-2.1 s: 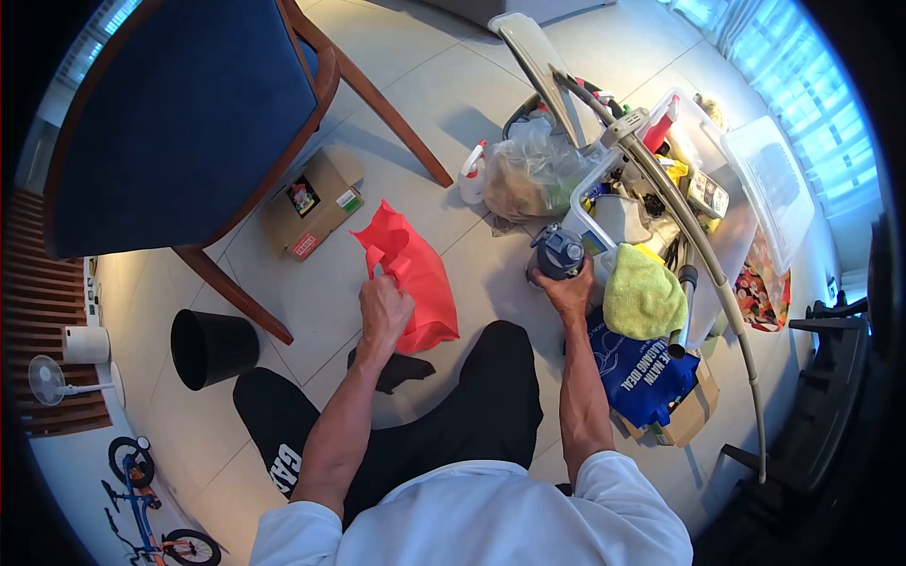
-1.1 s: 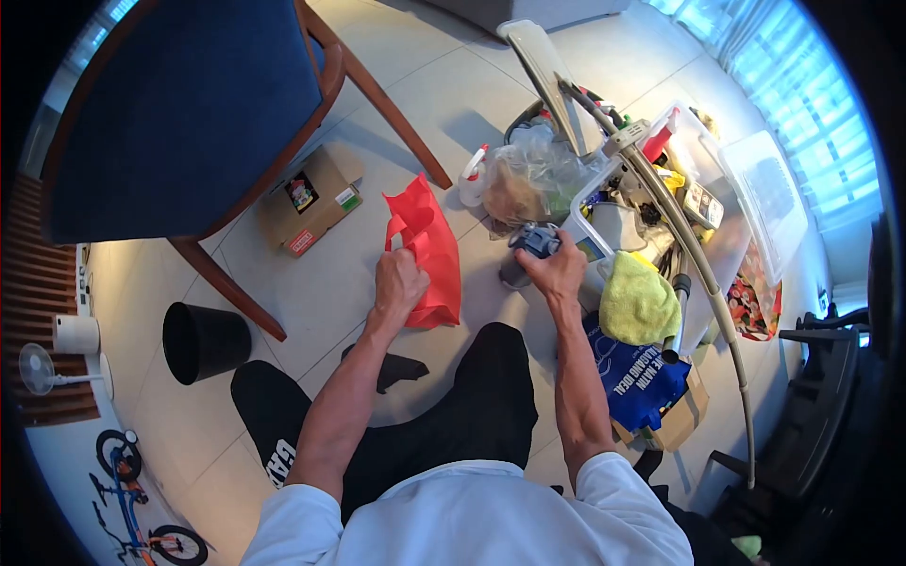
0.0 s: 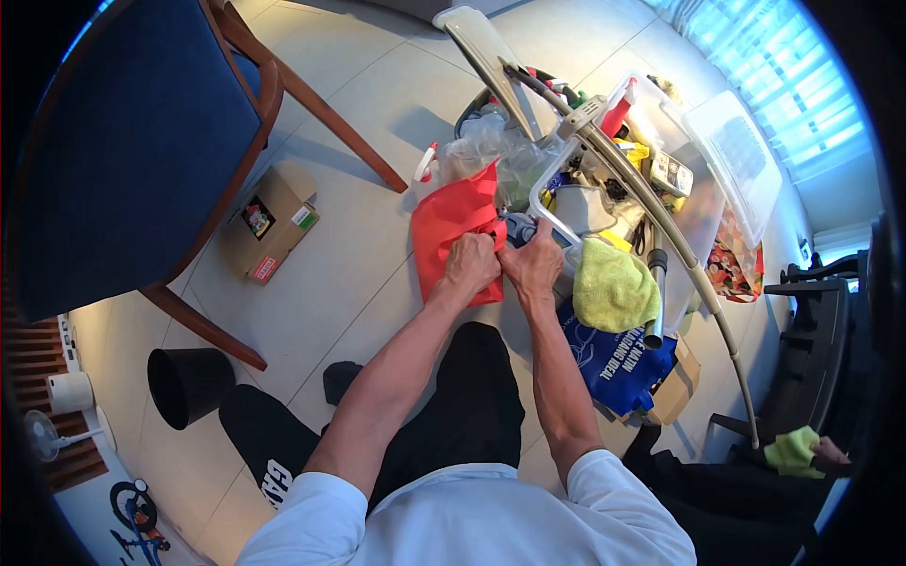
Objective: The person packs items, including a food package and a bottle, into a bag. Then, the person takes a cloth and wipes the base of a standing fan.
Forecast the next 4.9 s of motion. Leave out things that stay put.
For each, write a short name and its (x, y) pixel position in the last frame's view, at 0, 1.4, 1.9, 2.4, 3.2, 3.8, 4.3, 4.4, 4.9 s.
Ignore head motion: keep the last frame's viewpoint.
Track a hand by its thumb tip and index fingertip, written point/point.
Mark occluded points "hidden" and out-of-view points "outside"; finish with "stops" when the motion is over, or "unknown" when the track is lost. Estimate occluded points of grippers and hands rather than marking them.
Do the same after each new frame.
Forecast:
red tote bag: (453, 226) (455, 240) (455, 240) (455, 240) (424, 232) (276, 298) (268, 308) (274, 289) (301, 191)
dark blue water bottle: (518, 231) (506, 237) (506, 237) (506, 237) (486, 235) (383, 264) (302, 249) (312, 230) (342, 164)
left hand: (486, 252)/(483, 251) (346, 355)/(344, 359) (278, 431)/(267, 421) (292, 424)/(280, 409) (407, 250)/(407, 256) (259, 308)/(260, 317) (236, 298)/(238, 303) (241, 283)/(244, 290) (278, 195)/(282, 205)
right hand: (501, 233)/(536, 220) (477, 363)/(491, 343) (363, 398)/(370, 387) (412, 355)/(411, 351) (482, 228)/(527, 228) (372, 275)/(395, 247) (280, 261)/(298, 238) (289, 238)/(306, 219) (318, 159)/(332, 141)

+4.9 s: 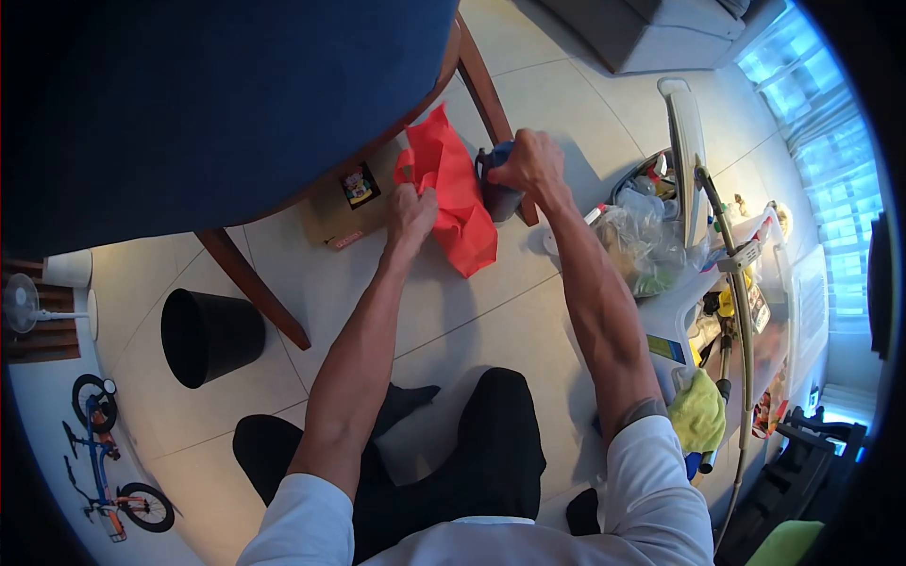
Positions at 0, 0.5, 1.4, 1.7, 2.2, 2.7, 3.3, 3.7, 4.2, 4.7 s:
red tote bag: (449, 191) (454, 195) (455, 189) (456, 202) (483, 354) (475, 364) (482, 355) (460, 352) (437, 348) (437, 360)
orange food package: hidden (460, 213) (460, 213) (460, 213) (460, 213) (471, 345) hidden hidden hidden hidden
left hand: (427, 188)/(423, 200) (388, 205)/(401, 215) (405, 196)/(415, 191) (431, 226)/(403, 193) (419, 378)/(408, 345) (414, 388)/(416, 369) (428, 409)/(426, 396) unknown
right hand: (497, 172)/(519, 157) (520, 191)/(551, 157) (511, 207)/(527, 203) (497, 232)/(504, 234) (521, 364)/(530, 362) (478, 377)/(494, 355) (440, 379)/(444, 374) unknown

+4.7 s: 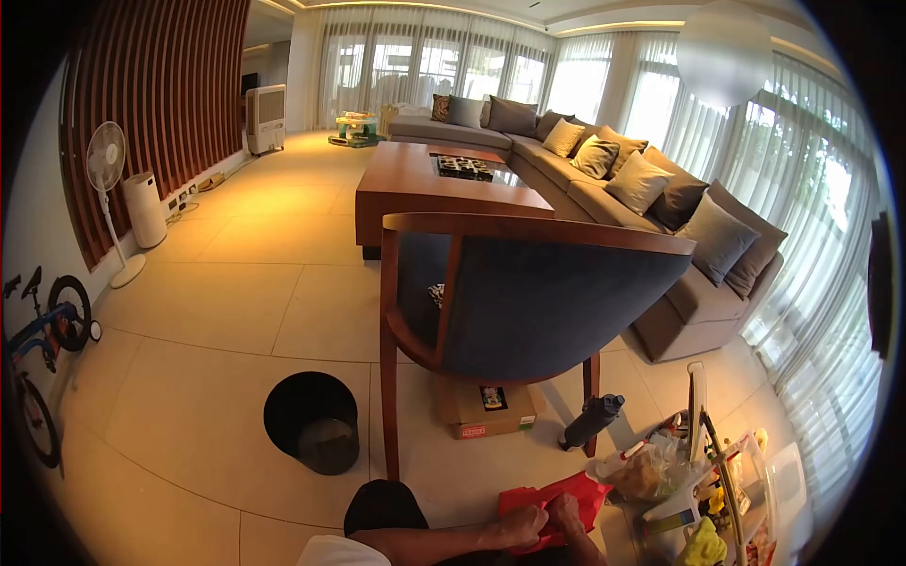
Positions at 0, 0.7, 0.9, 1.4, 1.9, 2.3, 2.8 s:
red tote bag: (552, 507) (553, 508) (553, 512) (550, 510) (574, 503) (567, 501) (556, 508)
left hand: (534, 528)/(537, 521) (411, 282)/(424, 265) (388, 189)/(390, 188) (516, 307)/(531, 299) (543, 516)/(541, 509) (538, 513)/(532, 502) (529, 520)/(536, 501)
right hand: (545, 507)/(551, 508) (546, 519)/(555, 516) (542, 517)/(547, 516) (547, 511)/(548, 508) (599, 517)/(604, 517) (597, 511)/(603, 515) (548, 505)/(556, 515)

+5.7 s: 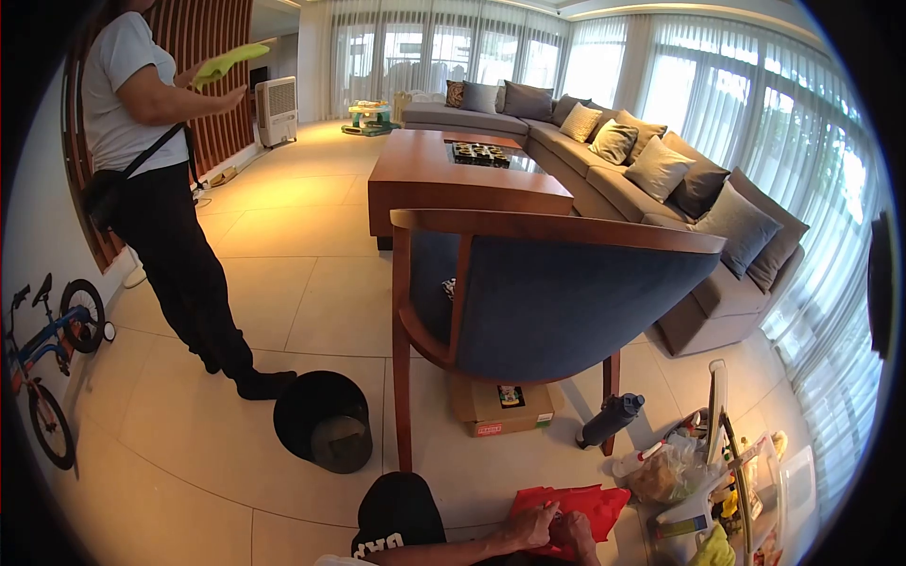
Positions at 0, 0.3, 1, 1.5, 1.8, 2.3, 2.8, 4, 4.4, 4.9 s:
red tote bag: (569, 509) (568, 510) (569, 511) (568, 509) (568, 509) (570, 516) (572, 515) (614, 502) (620, 475) (639, 422)
left hand: (544, 528)/(555, 502) (545, 528)/(556, 501) (546, 527)/(555, 502) (547, 529)/(556, 501) (547, 528)/(557, 500) (409, 170)/(414, 151) (433, 137)/(424, 125) (541, 522)/(550, 498) (569, 497)/(571, 468) (591, 438)/(589, 410)

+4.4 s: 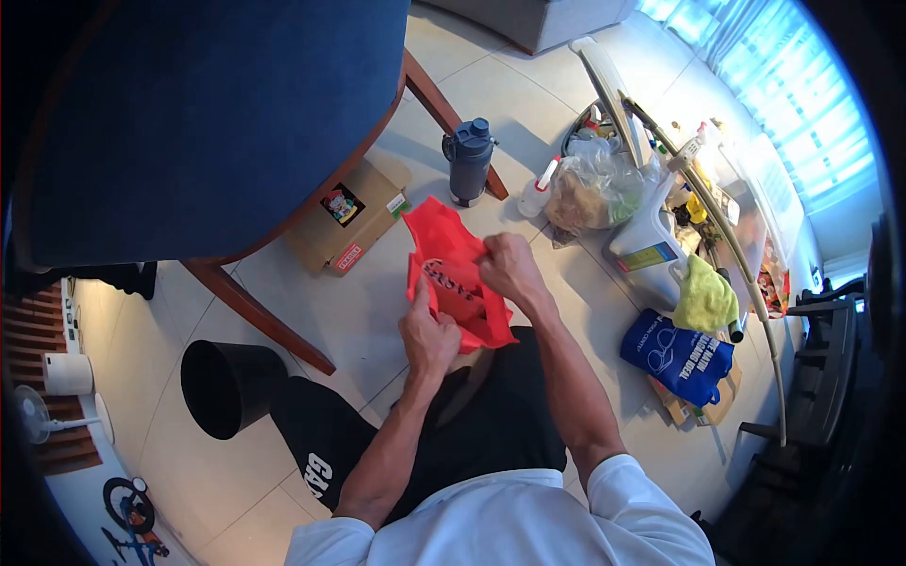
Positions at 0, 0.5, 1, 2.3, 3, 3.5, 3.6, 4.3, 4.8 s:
red tote bag: (456, 279) (451, 192) (440, 186) (432, 207) stops
left hand: (438, 315)/(418, 274) (428, 215)/(404, 182) (415, 191)/(396, 159) unknown
right hand: (487, 259)/(487, 257) (483, 169)/(484, 175) (463, 235)/(466, 210) outside unknown

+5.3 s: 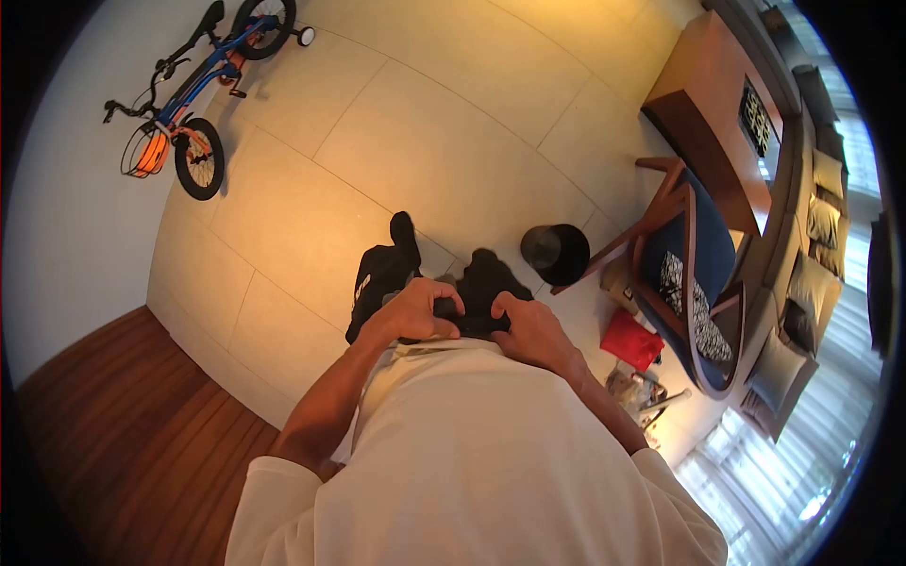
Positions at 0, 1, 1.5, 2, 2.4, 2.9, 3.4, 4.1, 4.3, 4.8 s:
dark gray cloth: (478, 290) (364, 193) (389, 40) outside outside outside outside outside outside outside
left hand: (450, 331)/(455, 312) (324, 221)/(332, 216) (299, 134)/(304, 127) outside outside outside outside outside outside outside
right hand: (500, 335)/(504, 313) (384, 204)/(392, 204) (417, 104)/(428, 109) outside outside outside outside outside outside outside

